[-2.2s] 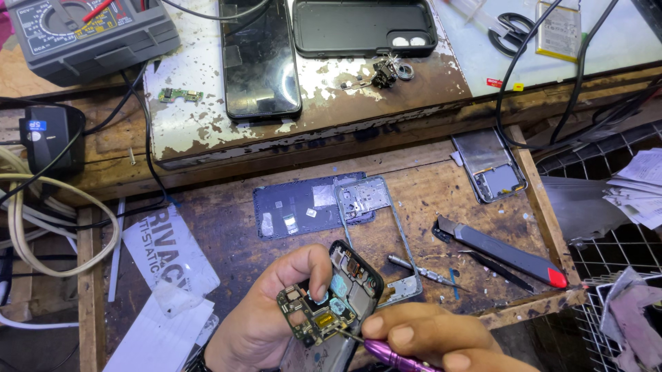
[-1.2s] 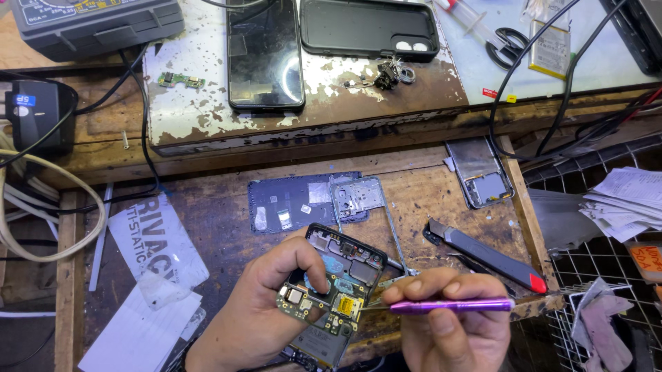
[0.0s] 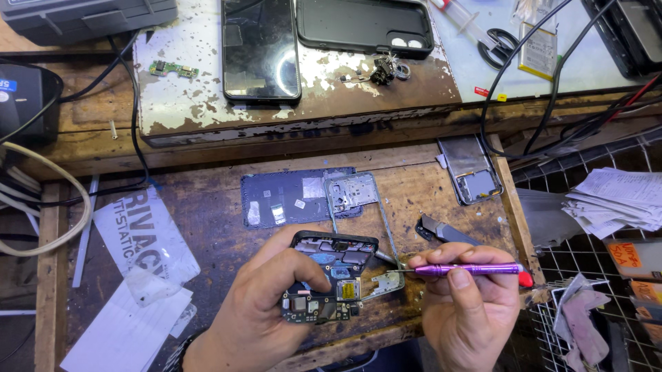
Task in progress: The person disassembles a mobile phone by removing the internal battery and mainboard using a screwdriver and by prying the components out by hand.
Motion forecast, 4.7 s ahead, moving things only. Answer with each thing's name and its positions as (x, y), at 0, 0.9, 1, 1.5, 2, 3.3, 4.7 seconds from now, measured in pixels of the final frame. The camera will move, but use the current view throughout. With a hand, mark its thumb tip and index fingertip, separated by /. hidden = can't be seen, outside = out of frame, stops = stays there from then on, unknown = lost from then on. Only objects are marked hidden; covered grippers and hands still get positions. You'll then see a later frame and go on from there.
opened smartphone body with battery: (331, 271) (341, 282) (341, 282) (325, 269) (318, 270) (313, 294) (331, 272)
phone mainboard: (322, 303) (329, 314) (329, 312) (319, 301) (312, 279) (297, 268) (339, 228)
purple precision screwdriver: (460, 270) (436, 303) (436, 306) (445, 238) (433, 256) (433, 256) hidden
left hand: (334, 307)/(322, 286) (353, 316)/(332, 293) (353, 317)/(331, 291) (326, 302)/(319, 281) (319, 280)/(308, 265) (313, 273)/(299, 250) (319, 253)/(322, 196)
right hand: (459, 273)/(470, 258) (431, 314)/(446, 292) (428, 313)/(445, 293) (424, 250)/(434, 227) (408, 279)/(416, 254) (340, 317)/(343, 273) (372, 238)/(371, 230)

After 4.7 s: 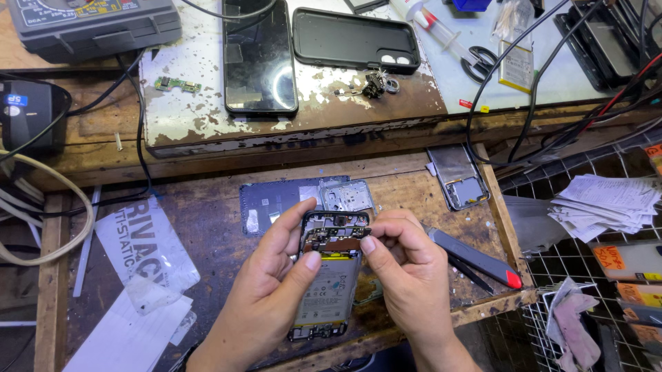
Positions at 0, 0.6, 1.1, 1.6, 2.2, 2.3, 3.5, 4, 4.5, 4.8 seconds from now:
opened smartphone body with battery: (329, 275) (333, 278) (329, 283) (332, 288) (333, 287) (336, 288) (339, 289) (334, 288) stops
phone mainboard: (335, 234) (341, 238) (337, 242) (336, 251) (338, 247) (340, 247) (342, 246) (337, 247) (334, 244) (331, 243)
left hand: (318, 257)/(319, 203) (313, 252)/(324, 211) (311, 251)/(326, 219) (316, 254)/(327, 223) (323, 254)/(333, 226) (324, 254)/(335, 229) (334, 263)/(337, 218) (331, 258)/(335, 234) (328, 255)/(331, 229) (324, 253)/(328, 228)
right hand: (367, 243)/(366, 236) (372, 241)/(375, 231) (367, 243)/(374, 232) (369, 252)/(374, 244) (369, 253)/(378, 241) (370, 253)/(379, 242) (369, 247)/(382, 240) (359, 250)/(356, 235) (355, 253)/(355, 220) (337, 268)/(345, 211)

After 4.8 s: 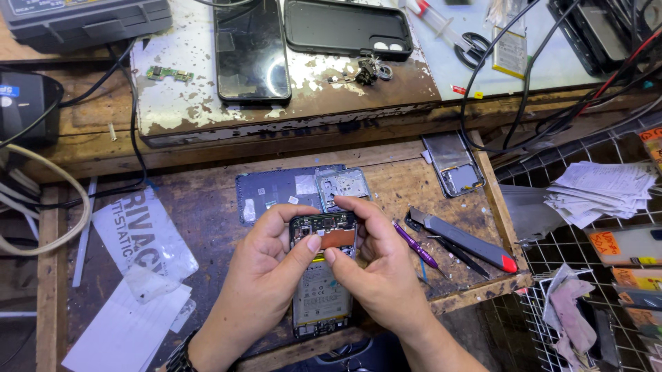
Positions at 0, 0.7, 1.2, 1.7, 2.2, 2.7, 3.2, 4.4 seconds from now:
left hand: (315, 241)/(320, 216) (323, 253)/(324, 213) (321, 253)/(322, 210) (324, 256)/(323, 213) (327, 251)/(321, 213) (332, 255)/(323, 216) (328, 255)/(314, 219) (328, 248)/(314, 219)
right hand: (329, 256)/(336, 200) (325, 251)/(325, 205) (327, 248)/(329, 198) (324, 251)/(325, 202) (346, 252)/(341, 196) (342, 251)/(339, 206) (334, 252)/(328, 212) (339, 250)/(332, 227)

